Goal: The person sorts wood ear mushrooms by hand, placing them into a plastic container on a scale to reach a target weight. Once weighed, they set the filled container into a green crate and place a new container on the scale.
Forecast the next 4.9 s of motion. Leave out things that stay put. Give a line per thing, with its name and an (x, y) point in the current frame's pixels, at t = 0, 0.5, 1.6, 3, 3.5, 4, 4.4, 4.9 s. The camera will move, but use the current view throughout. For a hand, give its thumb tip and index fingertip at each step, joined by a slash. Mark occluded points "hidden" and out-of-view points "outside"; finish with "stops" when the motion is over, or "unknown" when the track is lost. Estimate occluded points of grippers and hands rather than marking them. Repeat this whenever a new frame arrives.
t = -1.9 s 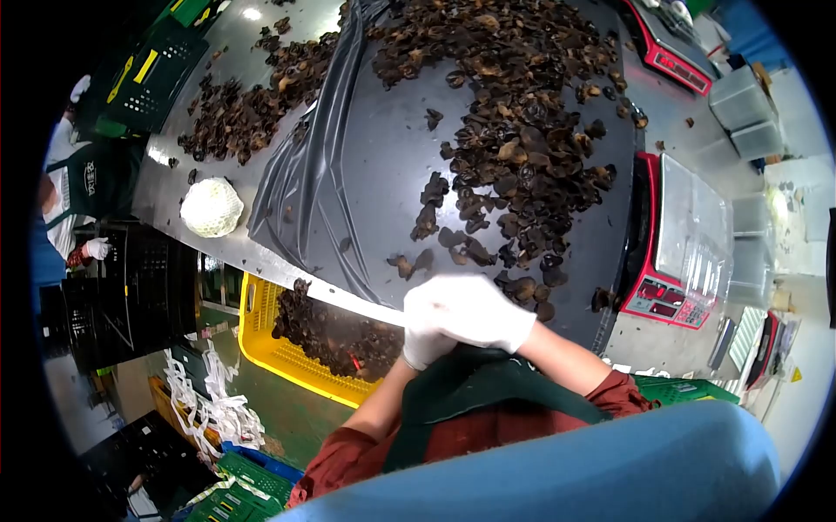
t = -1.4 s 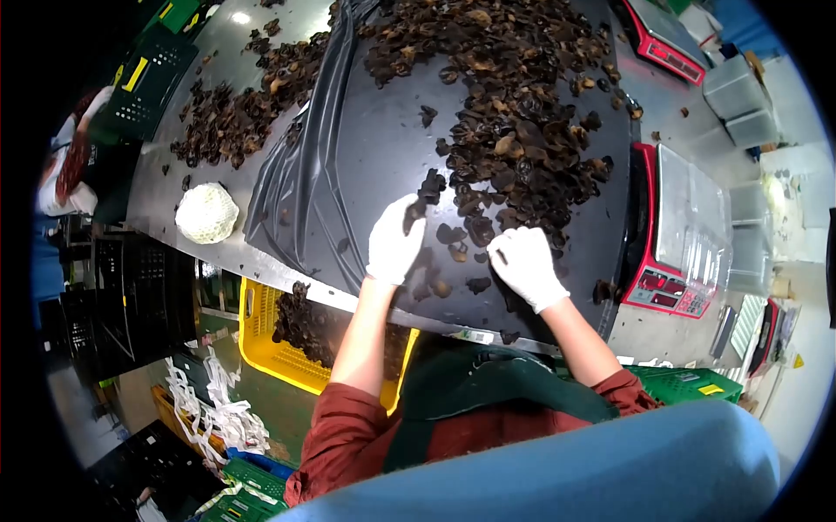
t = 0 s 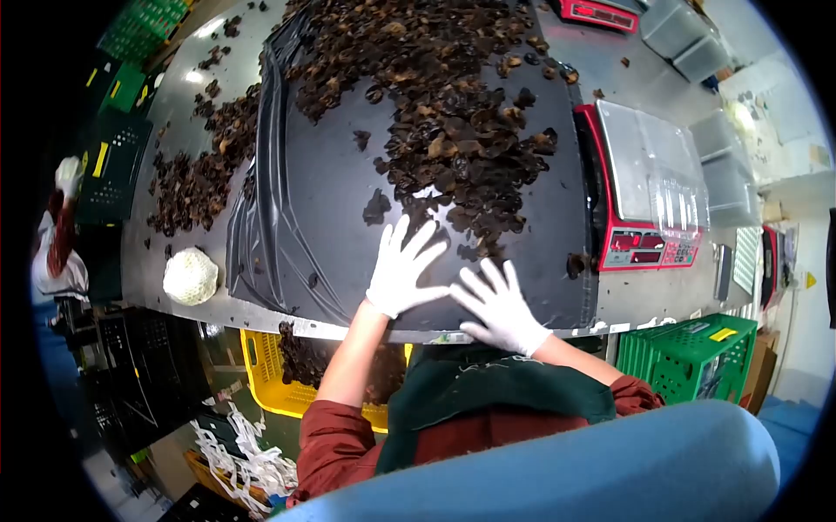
handful of wood ear mushrooms: hidden (492, 292) (533, 282) (679, 194) (689, 212) stops
handful of wood ear mushrooms: hidden hidden hidden hidden (386, 224) (399, 252) (406, 261) (403, 229)
handful of wood ear mushrooms: hidden hidden hidden hidden hidden (478, 235) (470, 223) (544, 238)
left hand: (443, 292)/(439, 245) (423, 317)/(414, 257) (479, 278)/(473, 273) (432, 235)/(407, 200) (398, 227)/(388, 223) (379, 237)/(391, 221) (375, 244)/(398, 227) (389, 234)/(373, 216)
right hand: (468, 323)/(457, 286) (510, 334)/(504, 278) (535, 265)/(522, 249) (683, 196)/(691, 181) (578, 270)/(574, 251) (495, 238)/(480, 220) (481, 230)/(473, 209) (556, 212)/(541, 215)

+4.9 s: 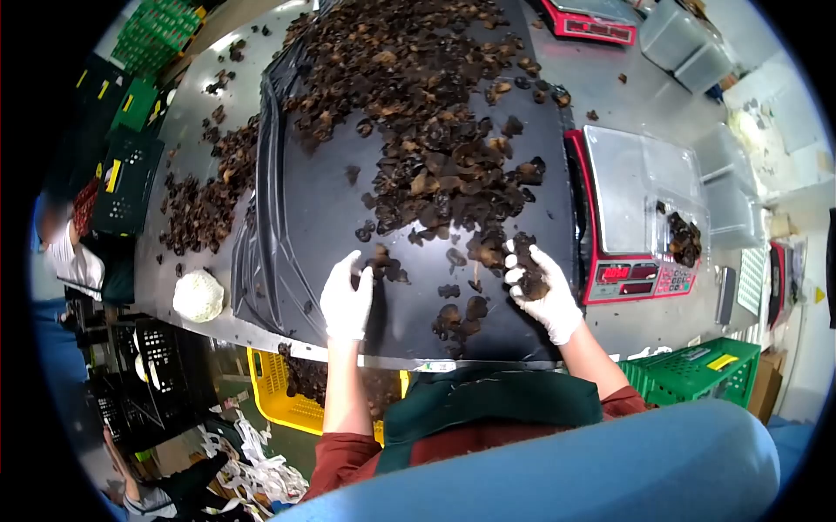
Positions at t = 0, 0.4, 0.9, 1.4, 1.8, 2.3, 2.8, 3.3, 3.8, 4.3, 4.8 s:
handful of wood ear mushrooms: (528, 271) (539, 275) (517, 261) (543, 278) (496, 312) (628, 279) (681, 226) stops
handful of wood ear mushrooms: hidden hidden hidden hidden hidden hidden hidden hidden (499, 241) (544, 269) (521, 245)
left hand: (371, 270)/(358, 252) (434, 263)/(427, 243) (399, 244)/(404, 241) (390, 234)/(386, 225) (487, 311)/(488, 286) (487, 291)/(477, 260) (503, 264)/(505, 233) (431, 262)/(428, 238) (436, 257)/(433, 247) (430, 253)/(429, 247) (464, 278)/(458, 269)
right hand: (534, 248)/(519, 251) (542, 258)/(530, 249) (509, 264)/(506, 252) (547, 278)/(546, 266) (504, 293)/(489, 272) (628, 274)/(634, 256) (684, 247)/(692, 207) (554, 227)/(553, 198) (494, 246)/(505, 236) (542, 252)/(543, 253) (507, 242)/(510, 233)

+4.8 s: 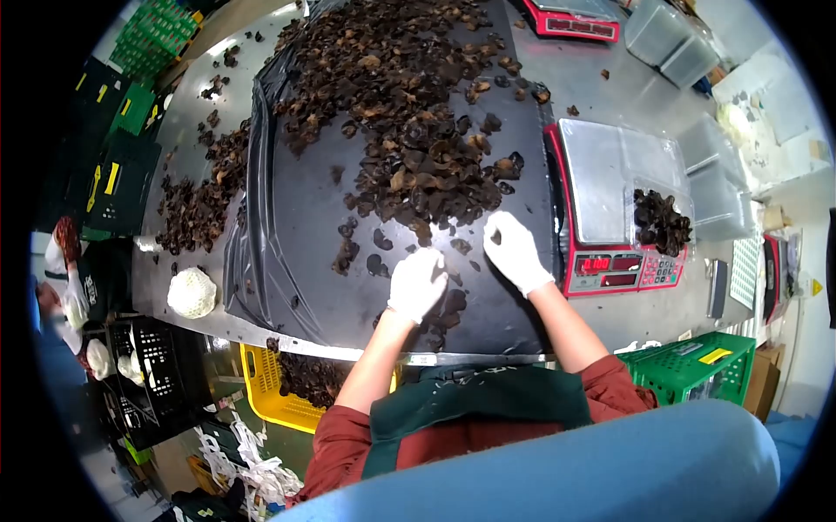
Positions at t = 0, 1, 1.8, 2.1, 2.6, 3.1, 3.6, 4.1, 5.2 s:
handful of wood ear mushrooms: (498, 238) (507, 280) (499, 286) (463, 304) (492, 305) (498, 309) (537, 276) (670, 220) (664, 224)
small wood ear mushroom scraps: hidden hidden hidden hidden (358, 252) (358, 252) (358, 252) (358, 252) (328, 363)
left hand: (442, 271)/(436, 262) (404, 238)/(398, 223) (436, 285)/(432, 275) (368, 292)/(360, 279) (426, 313)/(428, 302) (437, 304)/(425, 284) (459, 316)/(440, 267) (326, 264)/(313, 247) (282, 353)/(280, 351)
right hand: (483, 235)/(486, 226) (507, 274)/(501, 269) (485, 291)/(477, 278) (463, 310)/(446, 299) (487, 287)/(476, 289) (493, 286)/(478, 292) (527, 284)/(523, 271) (663, 214)/(687, 191) (357, 366)/(341, 353)

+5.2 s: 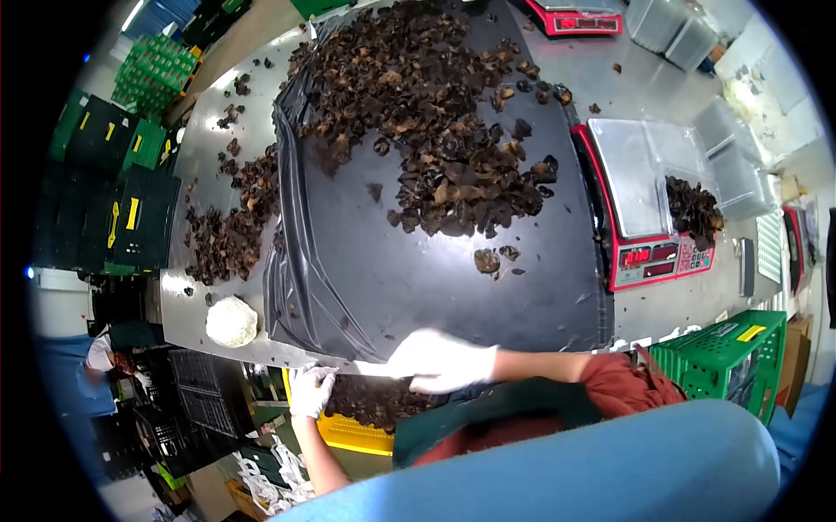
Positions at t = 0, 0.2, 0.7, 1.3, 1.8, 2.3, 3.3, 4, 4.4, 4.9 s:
small bunch of wood ear mushrooms: hidden hidden hidden hidden hidden (518, 316) (539, 304) (684, 203) hidden hidden
left hand: (334, 375)/(332, 373) (325, 358)/(324, 348) (369, 275)/(365, 255) (451, 200)/(437, 171) (462, 310)/(452, 258) (467, 340)/(469, 314) (488, 346)/(463, 312) (496, 336)/(479, 308) (498, 344)/(482, 322) (496, 320)/(488, 299)
right hand: (421, 381)/(404, 369) (501, 263)/(500, 250) (435, 325)/(428, 319) (505, 188)/(507, 170) (527, 268)/(523, 251) (531, 334)/(527, 293) (527, 309)/(522, 295) (651, 217)/(661, 194) (492, 288)/(493, 275) (490, 288)/(492, 248)

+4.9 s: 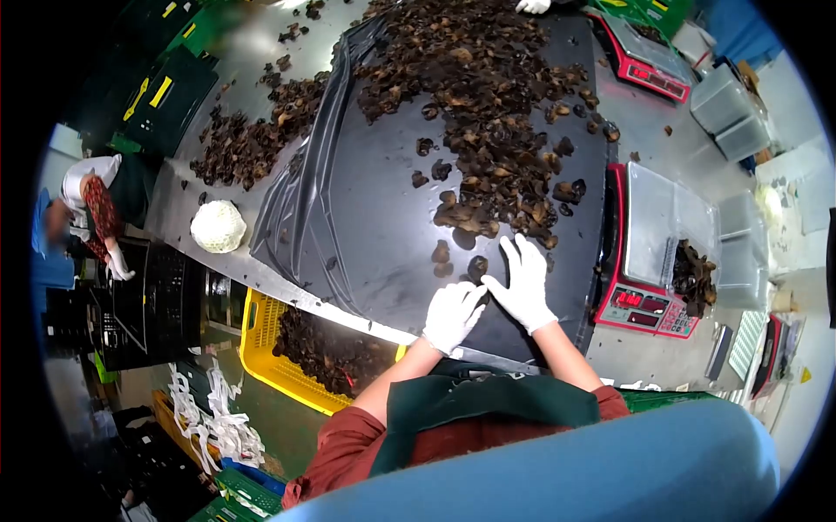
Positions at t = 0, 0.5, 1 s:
left hand: (482, 310)/(481, 287) (456, 264)/(452, 241) (488, 269)/(487, 263)
right hand: (487, 277)/(503, 241) (467, 274)/(469, 264) (641, 293)/(646, 286)

